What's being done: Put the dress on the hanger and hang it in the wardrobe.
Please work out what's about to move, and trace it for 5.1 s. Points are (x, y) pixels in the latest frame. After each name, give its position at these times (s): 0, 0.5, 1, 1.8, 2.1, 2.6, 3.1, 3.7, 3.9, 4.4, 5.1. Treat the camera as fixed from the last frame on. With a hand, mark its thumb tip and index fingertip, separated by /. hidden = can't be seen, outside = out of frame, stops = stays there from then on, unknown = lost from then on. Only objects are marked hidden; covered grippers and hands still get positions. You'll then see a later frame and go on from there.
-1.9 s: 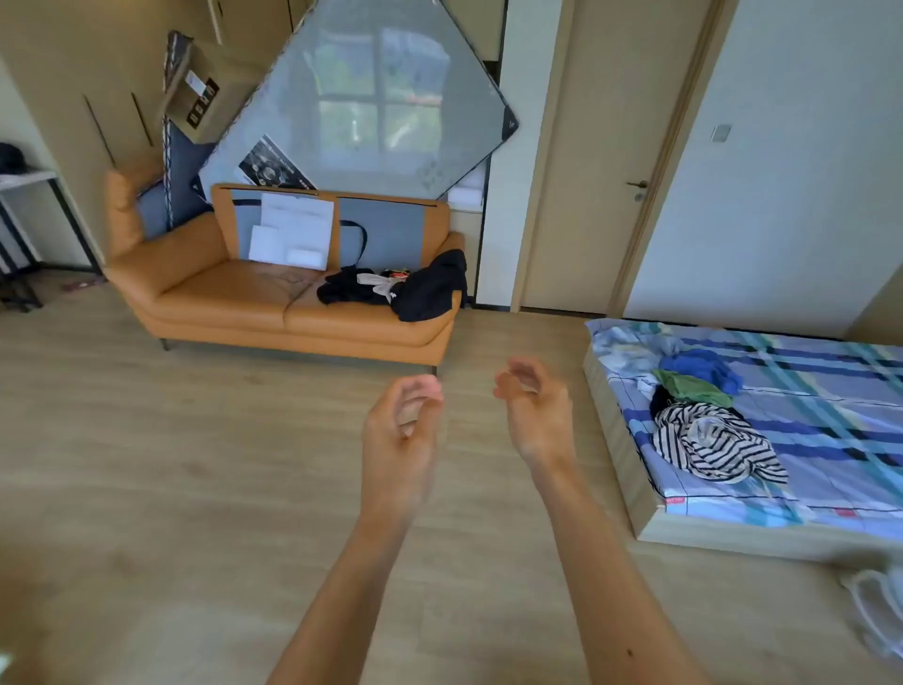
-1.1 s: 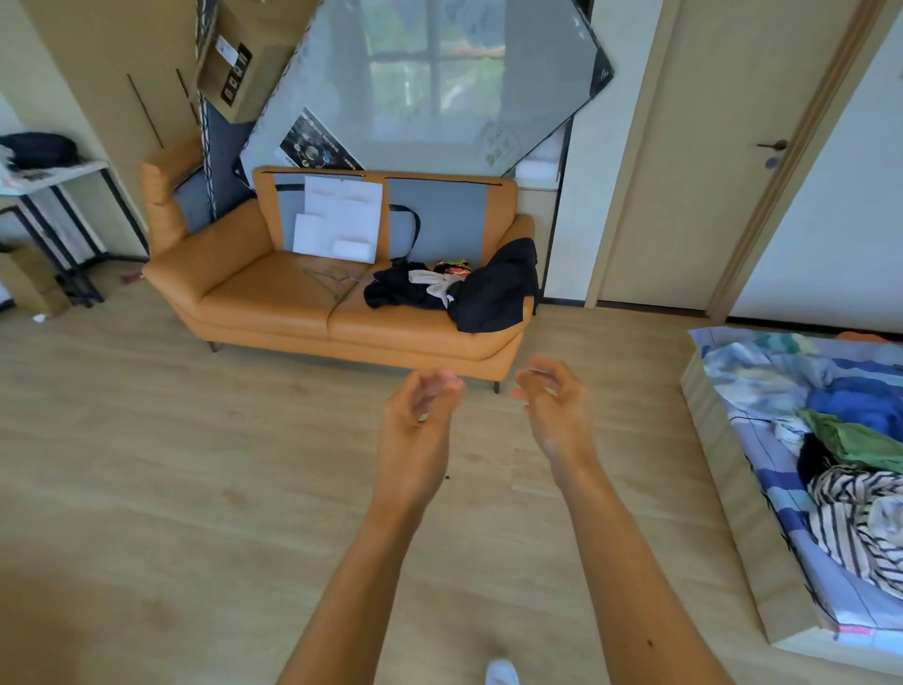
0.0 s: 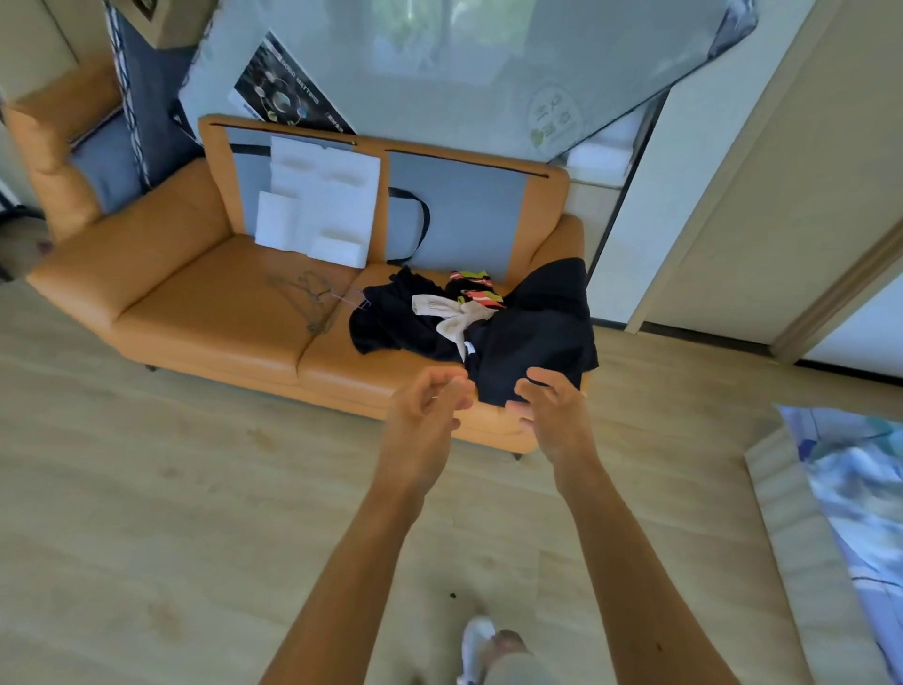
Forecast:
black dress with beige collar and sleeves: (501, 346) (501, 346) (501, 346) (501, 346) (501, 346) (479, 320) (431, 198) (416, 116) (415, 114) (424, 89) (422, 95)
left hand: (465, 380)/(475, 379) (443, 230)/(453, 230) (434, 204)/(439, 206) (442, 242)/(445, 244) (443, 252)/(446, 255) (445, 251)/(447, 255) (450, 195)/(440, 176) (430, 71)/(423, 67) (436, 60)/(435, 47) (429, 81)/(425, 64) (411, 16)/(419, 26)
right hand: (513, 386)/(519, 375) (463, 256)/(464, 254) (447, 240)/(444, 234) (472, 316)/(482, 299) (476, 333)/(484, 309) (482, 307)/(482, 309) (457, 182)/(446, 171) (440, 72)/(439, 68) (443, 66)/(437, 51) outside (439, 36)/(453, 25)

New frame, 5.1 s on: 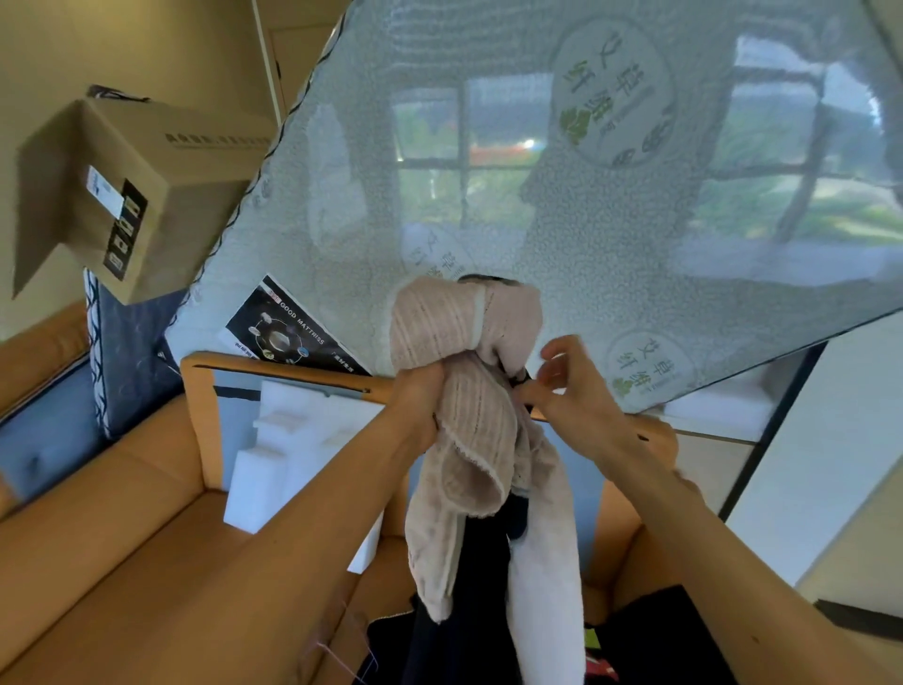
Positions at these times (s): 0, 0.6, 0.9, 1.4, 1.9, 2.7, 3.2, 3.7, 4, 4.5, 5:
black dress with beige collar and sleeves: (480, 523) (472, 501) (485, 495) (493, 546) (448, 639) hidden hidden hidden (401, 675) (431, 600) (396, 461)
purple wire hanger: (332, 640) (332, 640) (332, 640) (332, 640) (332, 640) (332, 640) (341, 594) (353, 539) (361, 501) (461, 351) (517, 142)
left hand: (450, 340)/(463, 348) (427, 332)/(429, 342) (373, 314)/(375, 324) (402, 434)/(405, 416) (364, 589)/(370, 582) unknown
right hand: (510, 388)/(535, 359) (552, 288)/(530, 290) (552, 238)/(532, 252) (513, 334)/(507, 318) (471, 487)/(472, 481) unknown

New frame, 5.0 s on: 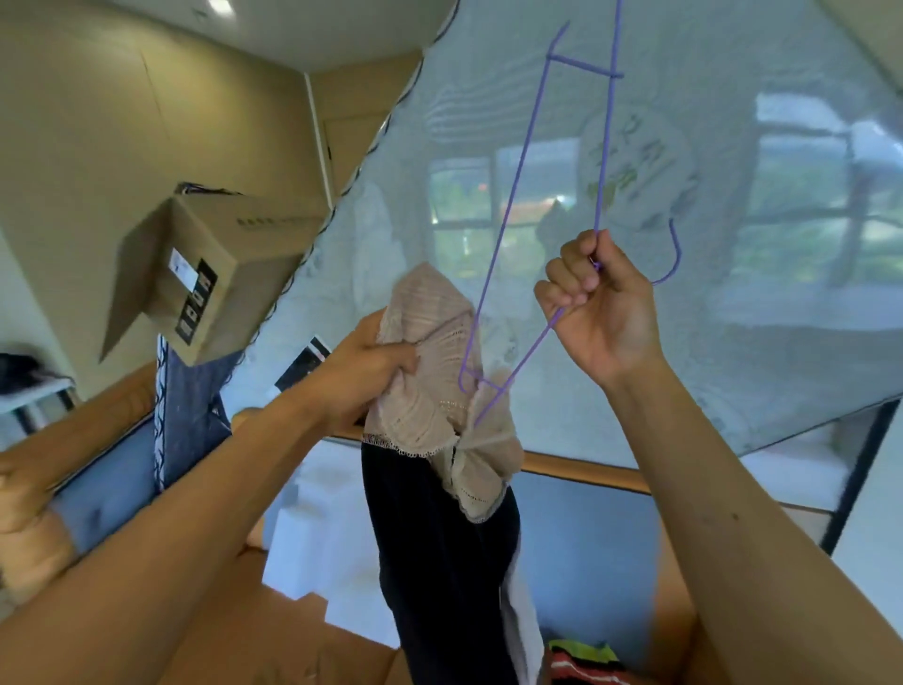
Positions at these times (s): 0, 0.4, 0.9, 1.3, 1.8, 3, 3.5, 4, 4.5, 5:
black dress with beige collar and sleeves: (440, 537) (426, 506) (418, 476) (430, 476) (433, 502) (473, 546) (474, 548) (440, 510) (450, 518) (443, 520)
purple wire hanger: (547, 233) (477, 196) (452, 326) (463, 355) (468, 407) (520, 369) (509, 354) (478, 299) (480, 281) (464, 276)
left hand: (422, 369)/(439, 346) (401, 334)/(431, 301) (373, 293)/(390, 257) (365, 309)/(389, 275) (402, 302)/(418, 279) (364, 303)/(358, 319) (399, 341)/(386, 361) (349, 282)/(324, 313) (343, 274)/(338, 300) (322, 254)/(306, 291)
right hand: (588, 235)/(580, 250) (525, 191)/(516, 206) (490, 327)/(483, 345) (496, 362)/(493, 375) (470, 411)/(490, 429) (521, 376)/(543, 392) (515, 314)/(536, 344) (633, 283)/(628, 262) (626, 275)/(636, 327) (638, 314)/(703, 250)

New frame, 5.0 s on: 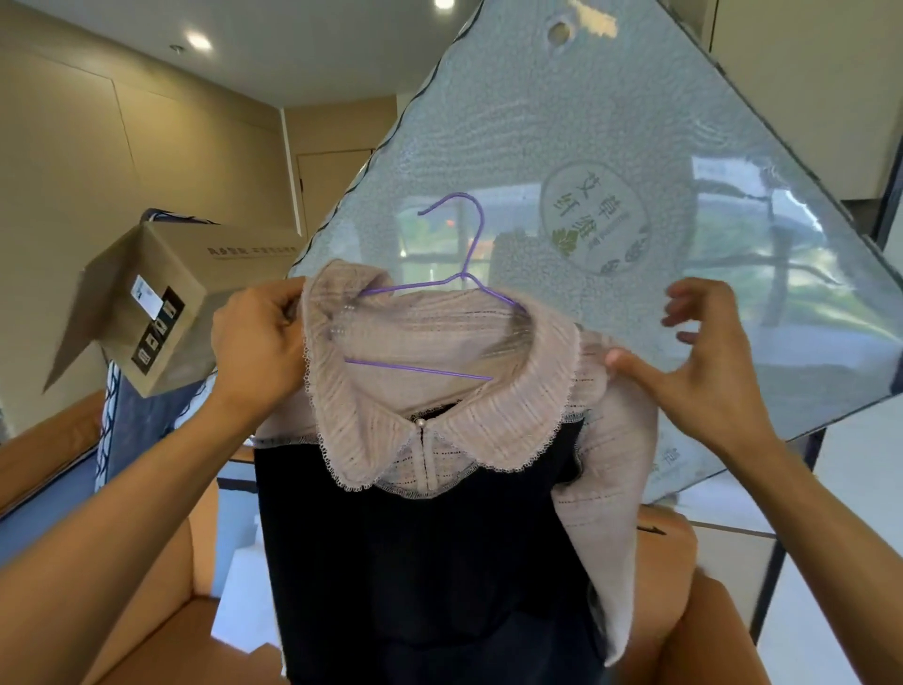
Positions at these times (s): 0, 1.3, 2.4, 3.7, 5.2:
black dress with beige collar and sleeves: (430, 551) (459, 548) (453, 545) (419, 573) (442, 601)
purple wire hanger: (451, 318) (489, 341) (474, 365) (426, 351) (401, 289)
left hand: (320, 295)/(302, 329) (368, 277)/(343, 317) (315, 297)/(307, 323) (327, 345)/(311, 363) (224, 281)/(199, 330)
right hand: (605, 355)/(657, 301) (564, 351)/(576, 377) (537, 361)/(563, 390) (520, 370)/(547, 386) (552, 299)/(554, 307)

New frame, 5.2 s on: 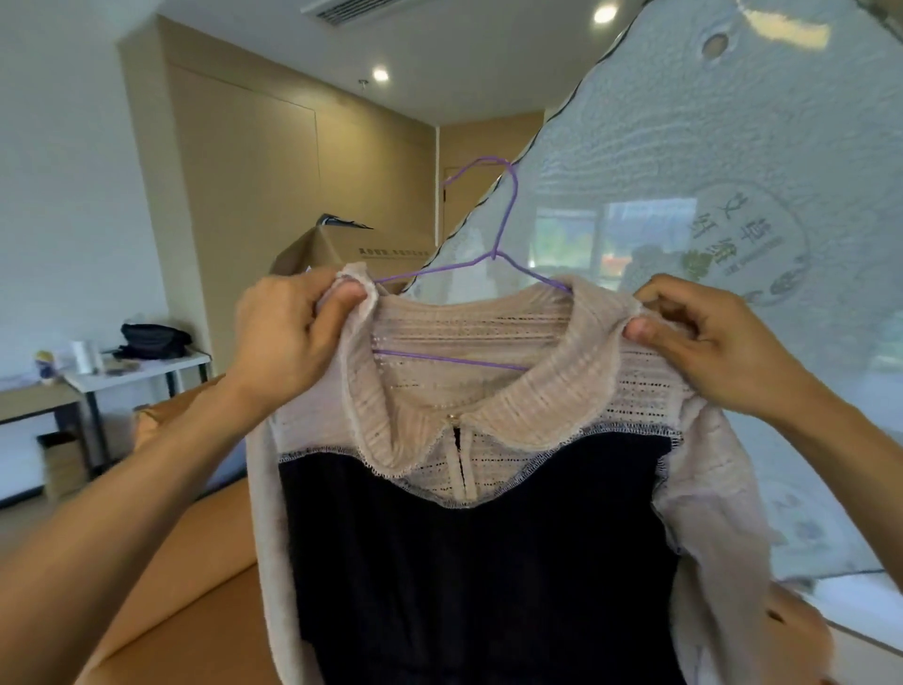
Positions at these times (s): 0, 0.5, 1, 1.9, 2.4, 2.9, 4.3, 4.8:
black dress with beige collar and sleeves: (473, 558) (284, 548) outside outside outside outside (35, 321) (141, 309)
purple wire hanger: (483, 297) (291, 265) outside outside outside outside (63, 260) (158, 255)
left hand: (354, 277)/(335, 311) (140, 244)/(109, 288) outside outside outside outside (37, 257)/(45, 261) (150, 271)/(157, 262)
right hand: (620, 320)/(626, 328) (444, 287)/(436, 270) (102, 253)/(142, 277) outside outside outside (81, 264)/(92, 274) (162, 257)/(157, 262)

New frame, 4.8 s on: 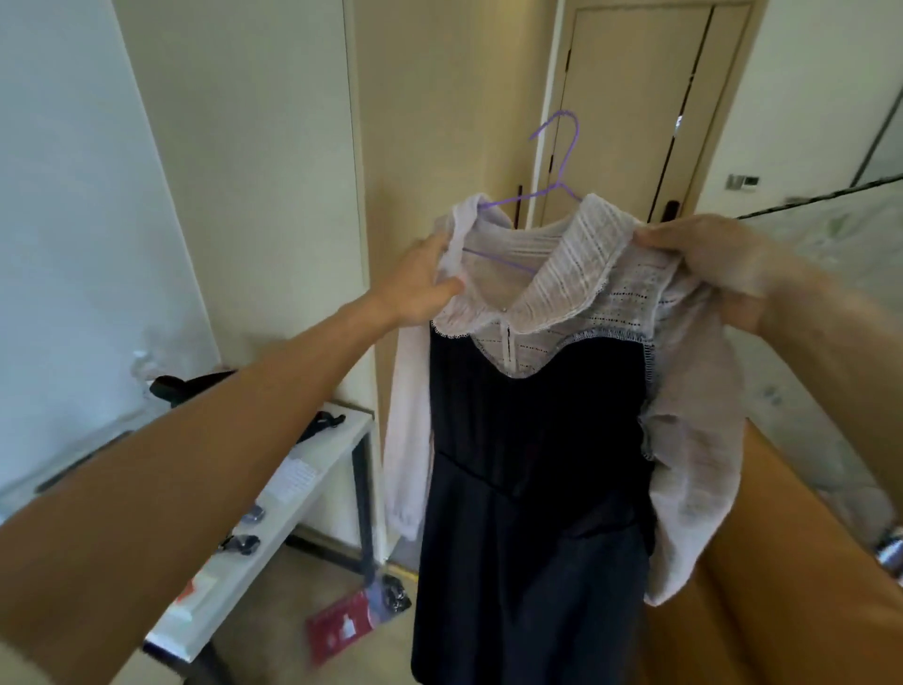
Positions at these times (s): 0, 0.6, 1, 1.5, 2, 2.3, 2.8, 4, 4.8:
black dress with beige collar and sleeves: (536, 459) (530, 304) (544, 265) (548, 228) (561, 200) (572, 204) (565, 218) (557, 224) (580, 226)
purple wire hanger: (543, 219) (560, 168) (564, 166) (558, 166) (558, 150) (560, 154) (546, 177) (529, 185) (560, 184)
wooden wardrobe door with black handle: (501, 155) (501, 155) (501, 155) (501, 155) (501, 155) (501, 155) (501, 155) (506, 184) (564, 186)
left hand: (463, 280)/(450, 234) (476, 237)/(473, 229) (512, 214)/(509, 211) (514, 204)/(510, 206) (523, 173)/(522, 165) (526, 159)/(531, 151) (529, 177)/(521, 188) (538, 180)/(534, 191) (556, 177)/(550, 187)
right hand: (629, 236)/(616, 261) (579, 172)/(576, 189) (577, 170)/(571, 183) (570, 171)/(563, 180) (579, 155)/(575, 159) (588, 155)/(584, 166) (569, 175)/(574, 183) (485, 214)/(481, 214) (557, 211)/(561, 217)

